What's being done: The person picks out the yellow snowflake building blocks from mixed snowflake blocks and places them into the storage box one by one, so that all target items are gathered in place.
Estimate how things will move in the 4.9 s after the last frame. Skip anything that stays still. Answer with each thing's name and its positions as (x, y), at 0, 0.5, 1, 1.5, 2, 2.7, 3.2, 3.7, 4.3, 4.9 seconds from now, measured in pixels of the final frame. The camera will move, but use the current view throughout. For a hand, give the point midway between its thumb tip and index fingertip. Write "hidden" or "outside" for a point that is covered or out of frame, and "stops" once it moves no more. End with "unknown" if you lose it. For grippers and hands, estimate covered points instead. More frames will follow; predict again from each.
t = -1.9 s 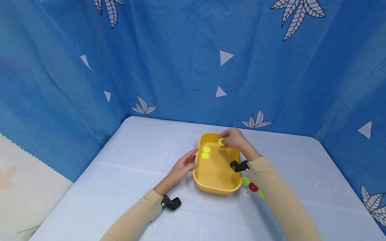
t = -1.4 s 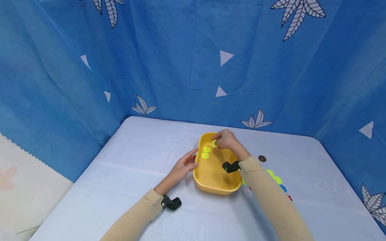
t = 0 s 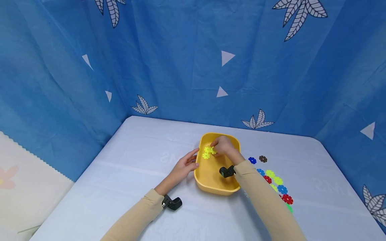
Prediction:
right hand: (213, 149) (213, 149) (213, 150) (214, 151) (217, 147) (238, 139) (259, 146) (271, 158) (275, 164) (276, 166)

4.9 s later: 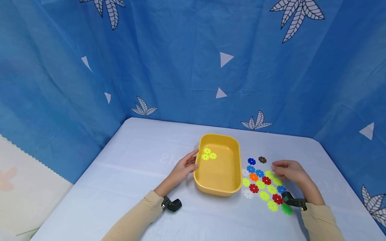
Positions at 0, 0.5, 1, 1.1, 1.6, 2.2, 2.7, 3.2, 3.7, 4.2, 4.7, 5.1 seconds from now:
yellow snowflake block: (270, 174) (270, 174) (268, 173) (268, 173) (268, 173) (270, 172) (270, 172) (273, 170) (275, 167) (269, 157) (247, 145) (234, 142)
right hand: (275, 167) (270, 172) (269, 174) (269, 174) (270, 174) (272, 174) (272, 175) (274, 173) (277, 168) (270, 155) (248, 143) (234, 140)

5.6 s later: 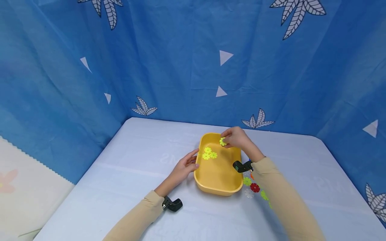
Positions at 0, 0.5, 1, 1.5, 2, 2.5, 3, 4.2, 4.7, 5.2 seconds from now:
yellow snowflake block: (223, 141) (215, 147) (211, 156) (209, 160) (204, 164) stops
right hand: (222, 140) (215, 145) (210, 155) (208, 160) (204, 160) (206, 157) (206, 156) (236, 145) (260, 152) (277, 165)

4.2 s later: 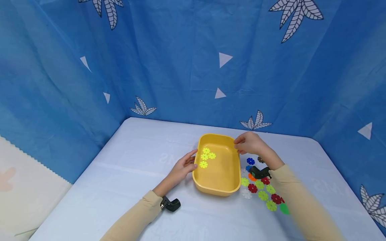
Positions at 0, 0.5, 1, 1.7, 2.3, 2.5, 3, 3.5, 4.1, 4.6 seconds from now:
right hand: (235, 146) (258, 152) (275, 166) (279, 177) (278, 181) stops

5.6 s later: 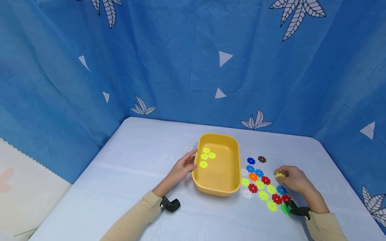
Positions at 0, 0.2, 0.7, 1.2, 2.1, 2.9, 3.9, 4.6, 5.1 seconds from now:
yellow snowflake block: (279, 175) (278, 176) (281, 170) (273, 161) (242, 149) (218, 151) (211, 161) stops
right hand: (278, 178) (278, 176) (280, 170) (273, 162) (241, 148) (217, 150) (210, 160) (209, 159) (209, 157)

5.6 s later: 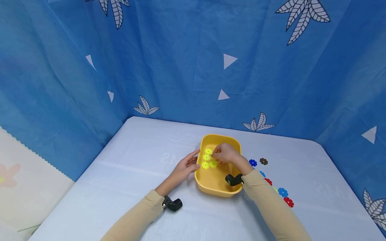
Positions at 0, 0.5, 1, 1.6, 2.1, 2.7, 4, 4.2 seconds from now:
right hand: (212, 158) (218, 154) (236, 149) (260, 162) (270, 174) (273, 185) (271, 190) (271, 191)

